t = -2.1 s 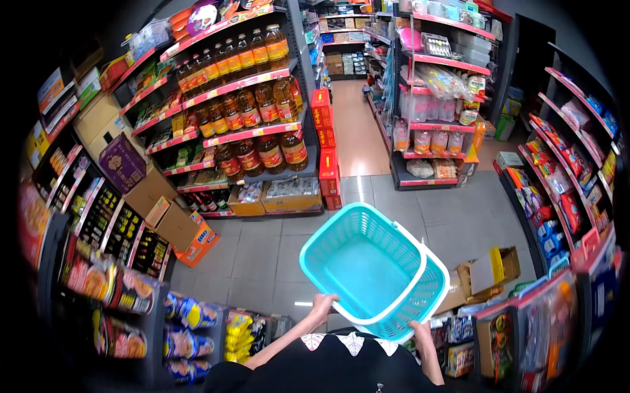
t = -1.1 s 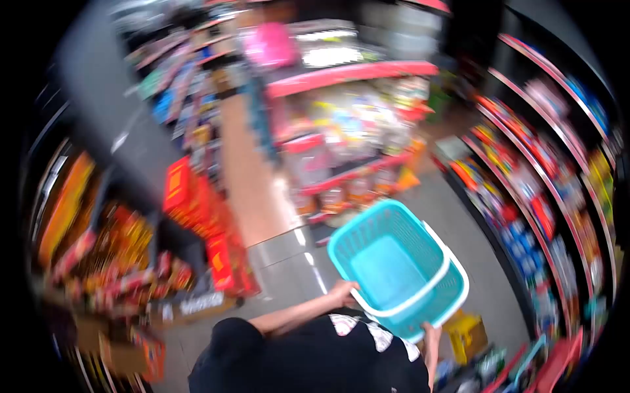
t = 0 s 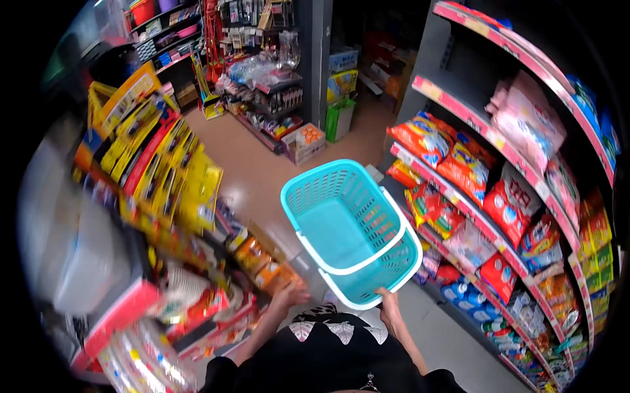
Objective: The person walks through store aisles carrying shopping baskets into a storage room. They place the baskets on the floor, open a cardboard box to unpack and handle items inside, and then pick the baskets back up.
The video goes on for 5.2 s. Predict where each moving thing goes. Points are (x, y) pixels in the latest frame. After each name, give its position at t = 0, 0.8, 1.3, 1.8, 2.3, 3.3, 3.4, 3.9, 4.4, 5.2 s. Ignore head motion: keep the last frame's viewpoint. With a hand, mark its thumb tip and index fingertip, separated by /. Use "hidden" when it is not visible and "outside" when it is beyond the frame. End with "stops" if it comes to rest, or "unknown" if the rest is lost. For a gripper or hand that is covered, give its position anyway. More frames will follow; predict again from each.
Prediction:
stacked teal shopping baskets: (350, 232) (332, 115) (346, 87) (367, 82) (386, 66) (366, 46) (365, 45) (352, 44) (330, 39) (299, 45)
left hand: (294, 279)/(302, 284) (288, 180)/(292, 187) (296, 89)/(296, 93) outside outside (334, 11)/(335, 4) (332, 24)/(330, 17) (324, 39)/(319, 37) (331, 50)/(330, 54) (315, 45)/(315, 48)
right hand: (376, 291)/(375, 285) (348, 142)/(348, 145) (348, 105)/(349, 109) (369, 97)/(369, 100) (390, 76)/(392, 80) (379, 53)/(378, 55) (378, 51)/(377, 53) (364, 47)/(363, 49) (341, 42)/(341, 44) (308, 45)/(309, 47)

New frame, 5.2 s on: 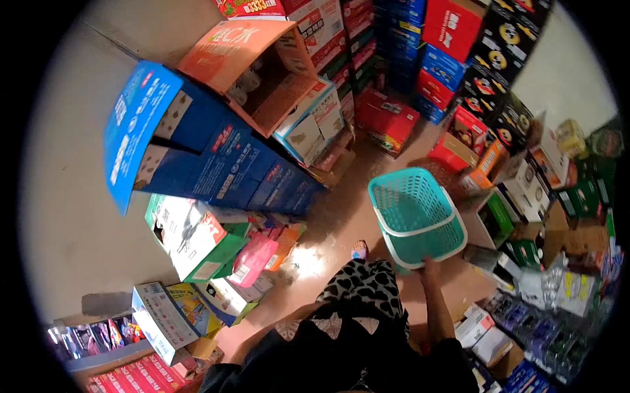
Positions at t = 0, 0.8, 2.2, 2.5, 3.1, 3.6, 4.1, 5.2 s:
stacked teal shopping baskets: (416, 216) (415, 196) (422, 181) stops
maroon cardboard drink carton: (333, 159) (333, 159) (333, 159) (333, 159) (333, 159) (333, 159) (321, 148) (326, 150)
left hand: (312, 312)/(310, 307) (340, 210)/(339, 203) (325, 116)/(322, 115) (321, 126)/(321, 129) (319, 126)/(318, 133) (317, 126)/(317, 122) (334, 156)/(338, 139) (328, 152)/(334, 141)
right hand: (425, 254)/(423, 253) (430, 220)/(436, 223) (328, 114)/(337, 100) (332, 115)/(331, 110) (329, 98)/(332, 97) (349, 152)/(345, 150) (311, 183)/(314, 163) (354, 168)/(351, 167)

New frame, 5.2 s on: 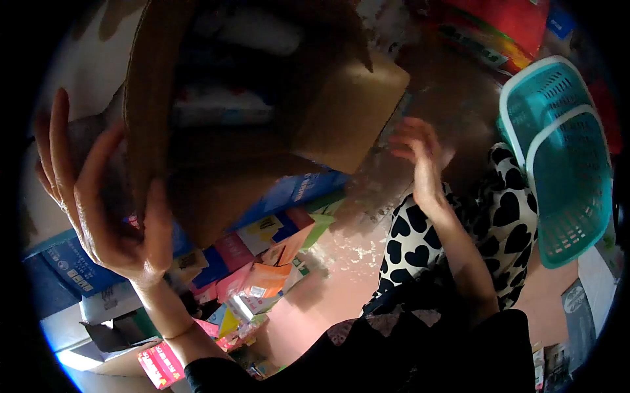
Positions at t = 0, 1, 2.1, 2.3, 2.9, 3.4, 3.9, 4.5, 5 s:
maroon cardboard drink carton: (241, 108) (282, 72) (265, 87) (260, 96) (269, 93) stops
left hand: (151, 172)/(117, 115) (272, 153)/(263, 124) (286, 196)/(279, 172) (288, 187)/(282, 168) (260, 25)/(244, 20) (249, 10)/(227, 4) (244, 11)/(226, 12) (405, 148)/(421, 125) (376, 154)/(382, 125)
right hand: (411, 130)/(404, 125) (358, 120)/(364, 127) (414, 97)/(439, 71) (423, 151)/(414, 104) (337, 359)/(312, 362) (356, 363)/(336, 370) (354, 361)/(338, 367) (511, 51)/(498, 56) (459, 42)/(446, 42)

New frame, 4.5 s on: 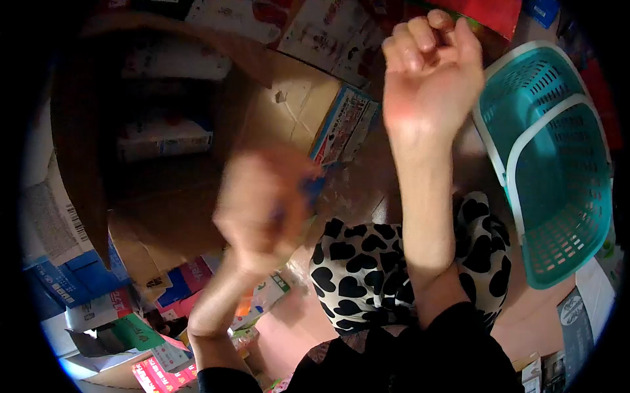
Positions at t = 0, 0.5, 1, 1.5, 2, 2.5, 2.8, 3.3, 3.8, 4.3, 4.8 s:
maroon cardboard drink carton: (177, 133) (171, 140) (169, 141) (179, 144) (174, 158) (177, 160) (175, 159) (174, 164) (175, 160) (175, 157) (172, 156)
left hand: (301, 188)/(307, 159) (270, 196)/(272, 161) (294, 255)/(304, 234) (301, 176)/(295, 147) (241, 161)/(237, 134) (249, 168)/(245, 126) (247, 177)/(245, 125) (248, 177)/(245, 123) (250, 171)/(243, 124) (251, 168)/(242, 125) (249, 177)/(247, 127)
right hand: (464, 24)/(439, 32) (399, 31)/(379, 34) (387, 37)/(370, 40) (257, 147)/(248, 149) (287, 136)/(270, 124) (303, 147)/(284, 136) (277, 110)/(268, 102) (319, 90)/(307, 86) stops

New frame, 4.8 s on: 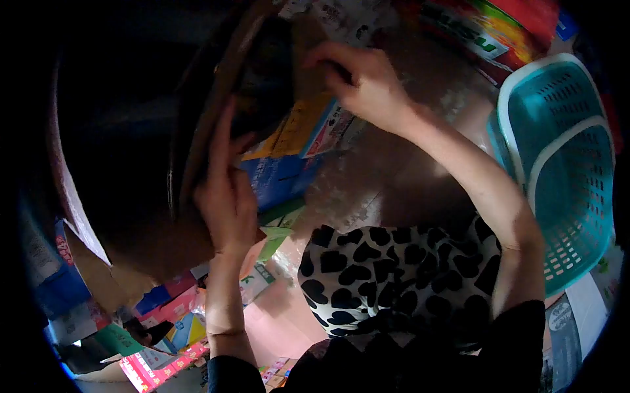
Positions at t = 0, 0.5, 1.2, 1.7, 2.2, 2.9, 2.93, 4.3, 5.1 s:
maroon cardboard drink carton: (133, 147) (142, 139) (72, 325) stops
yellow cardboard carton: (281, 98) (271, 108) hidden hidden hidden hidden hidden hidden hidden
left hand: (231, 173)/(230, 107) (237, 175)/(230, 127) (261, 190)/(228, 155) (239, 201)/(194, 160) outside unknown
right hand: (325, 68)/(310, 61) (290, 95)/(276, 83) (225, 172)/(199, 140) unknown

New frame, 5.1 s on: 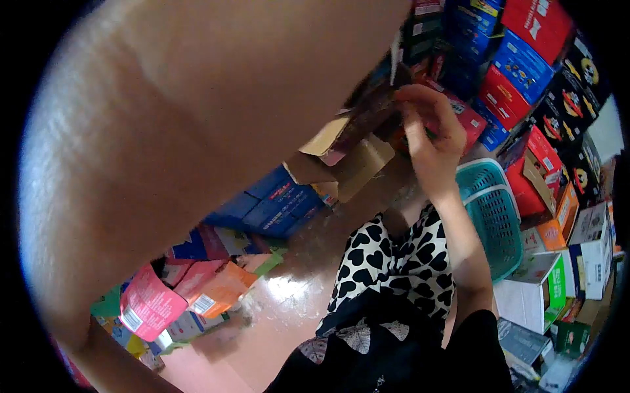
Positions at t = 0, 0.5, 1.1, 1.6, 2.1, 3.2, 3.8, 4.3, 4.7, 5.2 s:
white and light-blue drink carton: (364, 93) (338, 19) (330, 8) (302, 6) (304, 10) (296, 15) (301, 30) stops
maroon cardboard drink carton: (349, 162) (349, 162) (349, 162) (349, 162) (349, 162) (349, 162) (349, 162) (377, 118) (382, 119) (356, 116)
left hand: (315, 20)/(348, 14) (306, 92)/(322, 57) (336, 46)/(341, 33) (338, 37)/outside (339, 33)/outside (331, 66)/(359, 30) (334, 64)/(369, 36) (333, 64)/(369, 40) (368, 104)/(392, 58) (348, 82)/(376, 56)
right hand: (407, 110)/(408, 91) (375, 96)/(403, 74) (344, 87)/(368, 64) (322, 89)/(340, 58) (336, 78)/(356, 56) (410, 181)/(409, 181) (411, 199)/(410, 196) (360, 163)/(365, 131) (308, 166)/(356, 108) (326, 182)/(327, 159)

